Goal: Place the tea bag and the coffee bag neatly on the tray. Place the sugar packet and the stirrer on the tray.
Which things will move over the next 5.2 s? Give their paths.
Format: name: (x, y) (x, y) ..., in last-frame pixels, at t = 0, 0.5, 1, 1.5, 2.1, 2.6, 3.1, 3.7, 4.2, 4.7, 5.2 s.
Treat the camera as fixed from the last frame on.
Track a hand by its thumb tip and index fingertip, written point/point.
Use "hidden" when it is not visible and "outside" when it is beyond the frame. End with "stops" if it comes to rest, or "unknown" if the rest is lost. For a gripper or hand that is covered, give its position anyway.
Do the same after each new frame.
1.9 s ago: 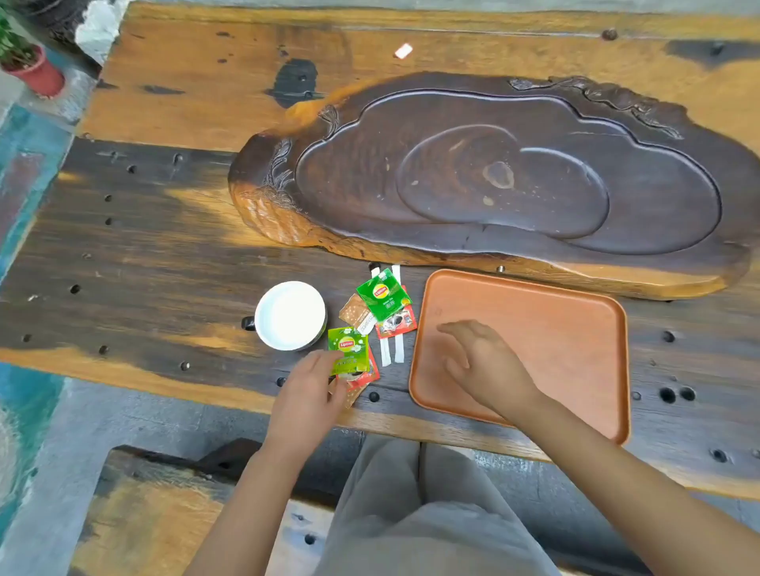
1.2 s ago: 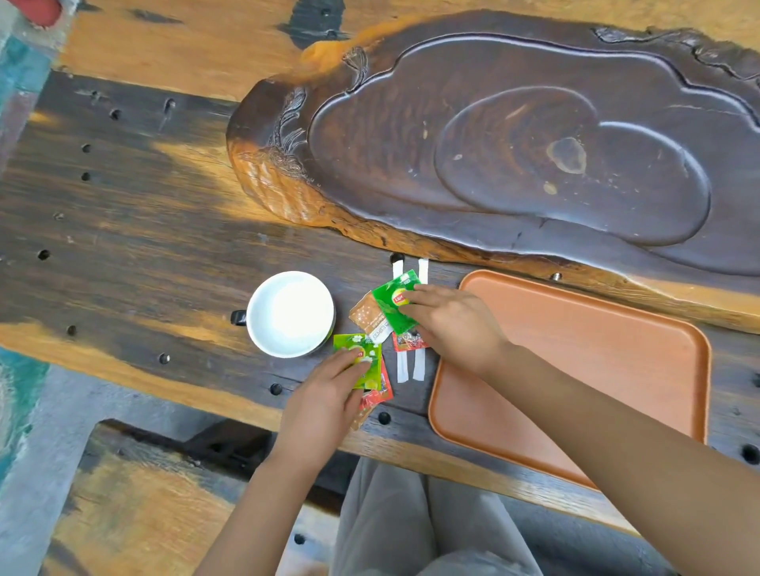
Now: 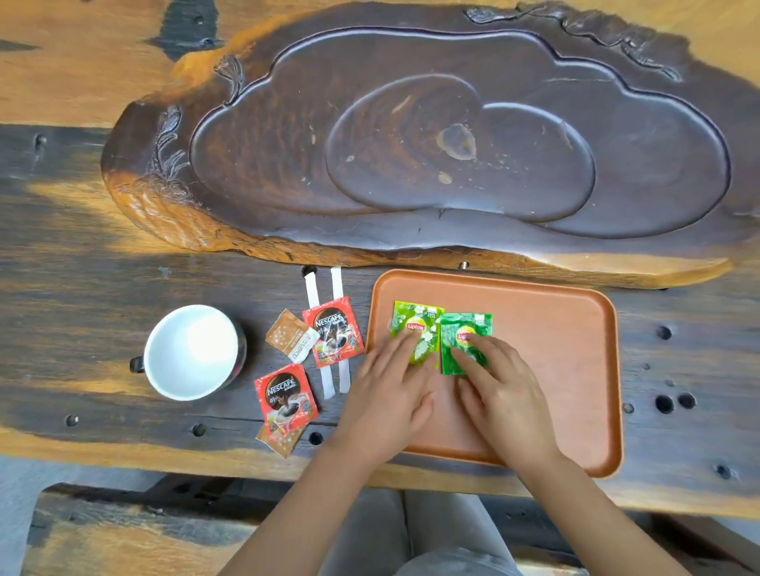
light green Lipton tea bag: (416, 330) (405, 306) stops
dark green Lipton tea bag: (465, 342) (463, 312) stops
red Nescafe coffee sachet: (286, 397) (286, 397) (286, 397) (286, 397) (287, 395) (297, 382) (394, 382) (397, 376) (400, 368) stops
red Nescafe coffee sachet: (334, 331) (334, 331) (334, 331) (334, 331) (333, 333) (359, 349) (449, 391) (455, 388) (458, 371) stops
left hand: (425, 392)/(428, 360) (417, 357)/(417, 332) (417, 357)/(419, 326) (327, 391)/(326, 358) (293, 431)/(292, 401) (283, 403)/(292, 385) (385, 412)/(395, 398) (408, 427)/(406, 386) (409, 417)/(410, 378) (413, 422)/(413, 373) (296, 460)/(279, 422)
right hand: (469, 375)/(460, 350) (460, 348)/(455, 322) (457, 344)/(454, 317) (415, 344)/(407, 316) (360, 368)/(341, 356) (384, 357)/(378, 358) (462, 417)/(454, 415) (455, 408)/(455, 382) (456, 392)/(456, 365) (456, 387)/(456, 364) (328, 377)/(319, 343)

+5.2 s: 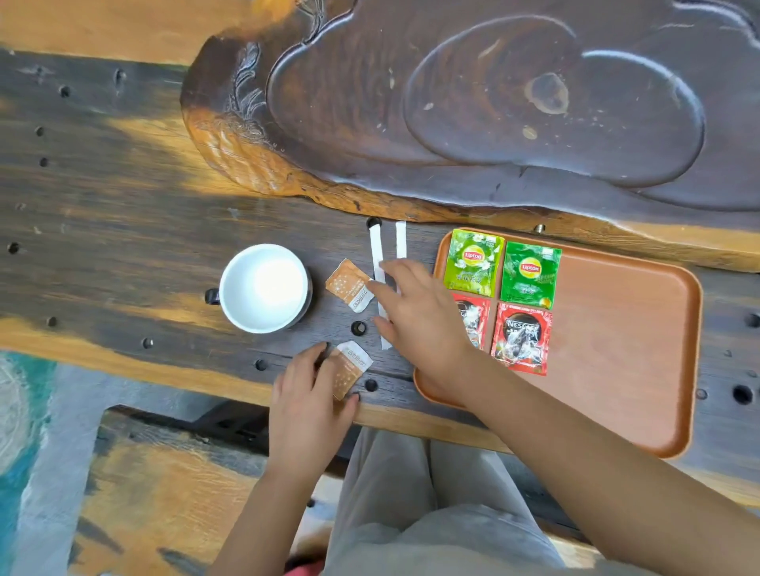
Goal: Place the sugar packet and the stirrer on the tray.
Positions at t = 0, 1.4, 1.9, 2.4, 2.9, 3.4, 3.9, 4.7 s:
brown sugar packet: (344, 368) (457, 374) (454, 380) (453, 382) (453, 382) (446, 383) stops
brown sugar packet: (351, 285) (512, 394) (509, 399) (510, 395) (516, 395) stops
white paper-wrapped stirrer: (380, 283) (380, 283) (380, 283) (380, 283) (380, 283) (380, 283) (371, 289) (364, 299)
left hand: (349, 404)/(336, 366) (442, 382)/(445, 381) (452, 426)/(459, 395) (451, 428)/(460, 399) (449, 430)/(460, 399) (372, 293)/(362, 279) (371, 294)/(366, 309) (362, 298)/(364, 303)
right hand: (386, 328)/(380, 295) (527, 398)/(523, 397) (528, 434)/(514, 404) (516, 439)/(506, 404) (524, 435)/(514, 409) (408, 312)/(418, 298) (405, 308)/(421, 302) (399, 280)/(399, 290)

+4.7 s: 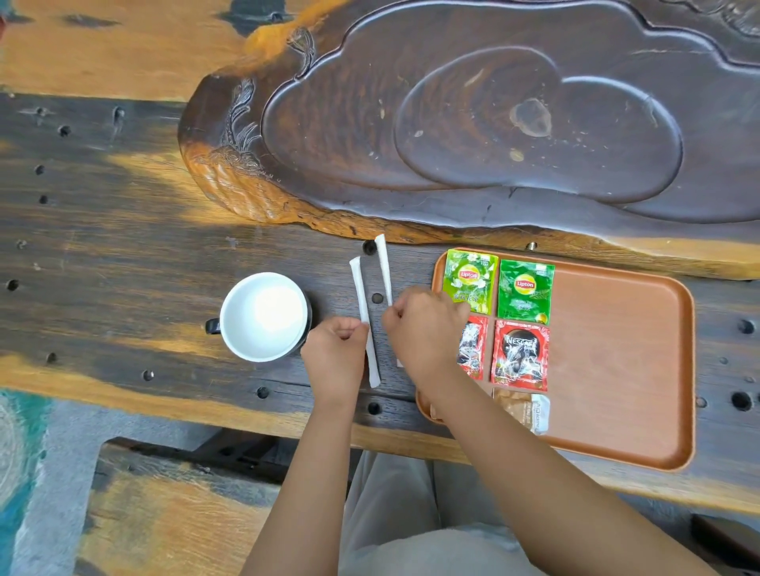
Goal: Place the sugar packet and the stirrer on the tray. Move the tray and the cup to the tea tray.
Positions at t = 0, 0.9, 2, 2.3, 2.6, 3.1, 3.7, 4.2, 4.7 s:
light green Lipton tea bag: (468, 280) (468, 280) (468, 280) (468, 280) (468, 280) (468, 280) (462, 285) (441, 190) (432, 29)
dark green Lipton tea bag: (525, 291) (525, 291) (525, 291) (525, 291) (525, 291) (525, 291) (520, 294) (517, 196) (500, 33)
red Nescafe coffee sachet: (467, 347) (467, 347) (467, 347) (467, 347) (467, 347) (467, 347) (459, 353) (440, 276) (426, 100)
red Nescafe coffee sachet: (520, 354) (520, 354) (520, 354) (520, 354) (520, 354) (520, 354) (524, 363) (524, 282) (495, 103)
brown sugar packet: (450, 402) (450, 402) (450, 402) (450, 402) (450, 402) (450, 402) (447, 411) (432, 349) (418, 169)
brown sugar packet: (522, 412) (522, 412) (522, 412) (522, 412) (522, 412) (522, 412) (517, 422) (518, 354) (489, 171)
white paper-wrapped stirrer: (365, 322) (595, 359) (580, 357) (578, 358) (579, 357) (575, 356) (578, 362) (593, 276) (564, 107)
white paper-wrapped stirrer: (389, 299) (629, 360) (627, 369) (626, 369) (629, 369) (627, 369) (633, 374) (662, 284) (621, 111)
orange plastic tray: (557, 355) (557, 355) (557, 355) (557, 355) (557, 355) (557, 355) (558, 362) (564, 277) (535, 101)
left hand: (363, 321)/(365, 326) (598, 355)/(598, 362) (596, 392)/(607, 323) (596, 394)/(608, 324) (599, 392)/(609, 325) (420, 320)/(405, 290) (411, 346)/(434, 331) (384, 278)/(406, 248) (381, 102)/(394, 83)
right hand: (399, 301)/(399, 312) (632, 362)/(635, 364) (629, 397)/(631, 342) (630, 397)/(632, 341) (631, 396)/(635, 339) (680, 378)/(702, 349) (716, 381)/(687, 350) (759, 281)/(720, 250) (699, 100)/(676, 87)

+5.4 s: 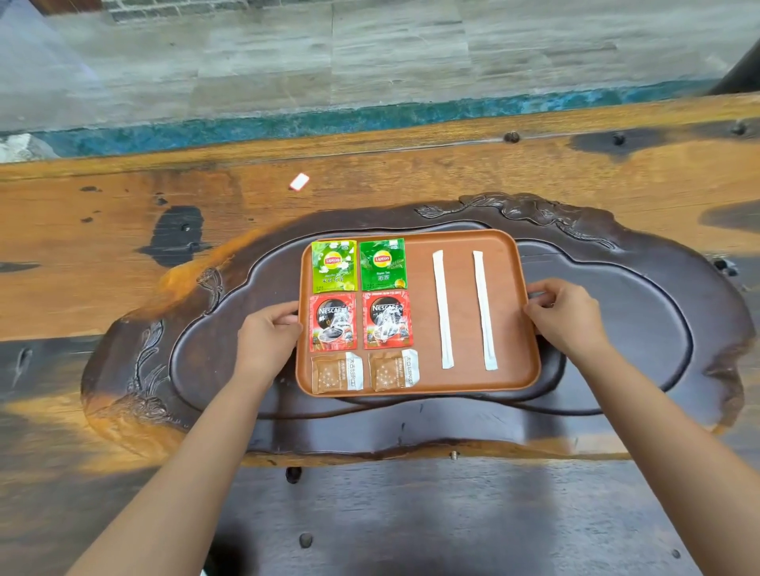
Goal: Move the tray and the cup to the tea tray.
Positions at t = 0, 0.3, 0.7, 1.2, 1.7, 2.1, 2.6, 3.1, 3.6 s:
cup with white interior and dark handle: outside outside outside outside outside outside (191, 565) (219, 362) (248, 325)
left hand: (295, 324)/(312, 304) (298, 326)/(313, 307) (300, 328)/(308, 313) (284, 494)/(292, 473) outside/(129, 566) outside outside (169, 370)/(165, 383) (203, 327)/(201, 338)
right hand: (539, 303)/(524, 291) (544, 307)/(528, 295) (539, 312)/(529, 298) (445, 474)/(436, 445) (369, 532)/(357, 498) (368, 529)/(356, 487) (369, 532)/(353, 488) (373, 536)/(352, 490) (375, 539)/(351, 492)

